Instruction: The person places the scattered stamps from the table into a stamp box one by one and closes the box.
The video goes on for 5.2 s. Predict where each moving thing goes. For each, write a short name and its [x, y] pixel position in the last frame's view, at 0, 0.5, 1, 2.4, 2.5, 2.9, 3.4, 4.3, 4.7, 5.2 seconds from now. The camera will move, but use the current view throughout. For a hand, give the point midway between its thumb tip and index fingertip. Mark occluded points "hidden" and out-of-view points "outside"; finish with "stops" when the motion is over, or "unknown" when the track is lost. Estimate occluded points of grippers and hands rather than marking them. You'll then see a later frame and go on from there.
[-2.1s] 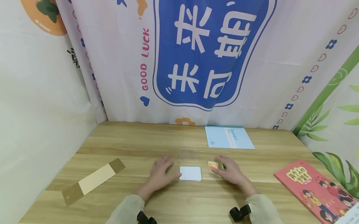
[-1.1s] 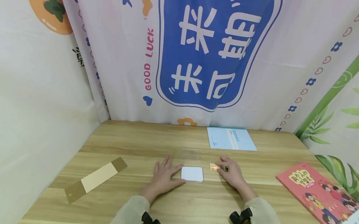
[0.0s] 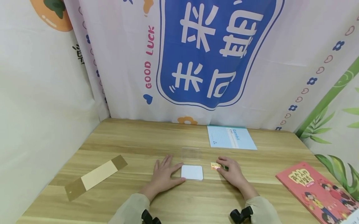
orange and yellow stamp: [215, 166] [216, 166] [217, 165] [204, 162] [200, 163] [191, 169] [188, 171] stops
right hand: [212, 164] [211, 167] [213, 165] [201, 159] [198, 161] [189, 166] [185, 168] stops

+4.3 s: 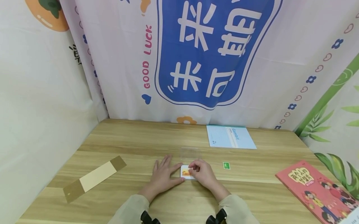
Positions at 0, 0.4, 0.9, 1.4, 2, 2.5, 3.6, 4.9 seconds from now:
small green stamp: [227, 166] [227, 166] [227, 166] [227, 166] [227, 166] [226, 165] [228, 165] [200, 168]
right hand: [184, 169] [184, 169] [184, 169] [189, 161] [222, 158] [222, 163] [222, 166] [196, 165]

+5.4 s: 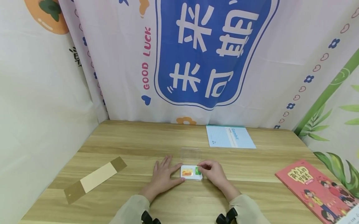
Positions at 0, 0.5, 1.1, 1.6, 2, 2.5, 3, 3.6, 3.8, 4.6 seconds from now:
clear plastic box lid: [190, 153] [190, 153] [190, 153] [190, 153] [190, 153] [190, 153] [190, 154] [189, 155] [189, 155] [192, 170]
right hand: [193, 167] [193, 169] [193, 169] [196, 163] [196, 153] [194, 153] [193, 153] [193, 153] [194, 154] [196, 170]

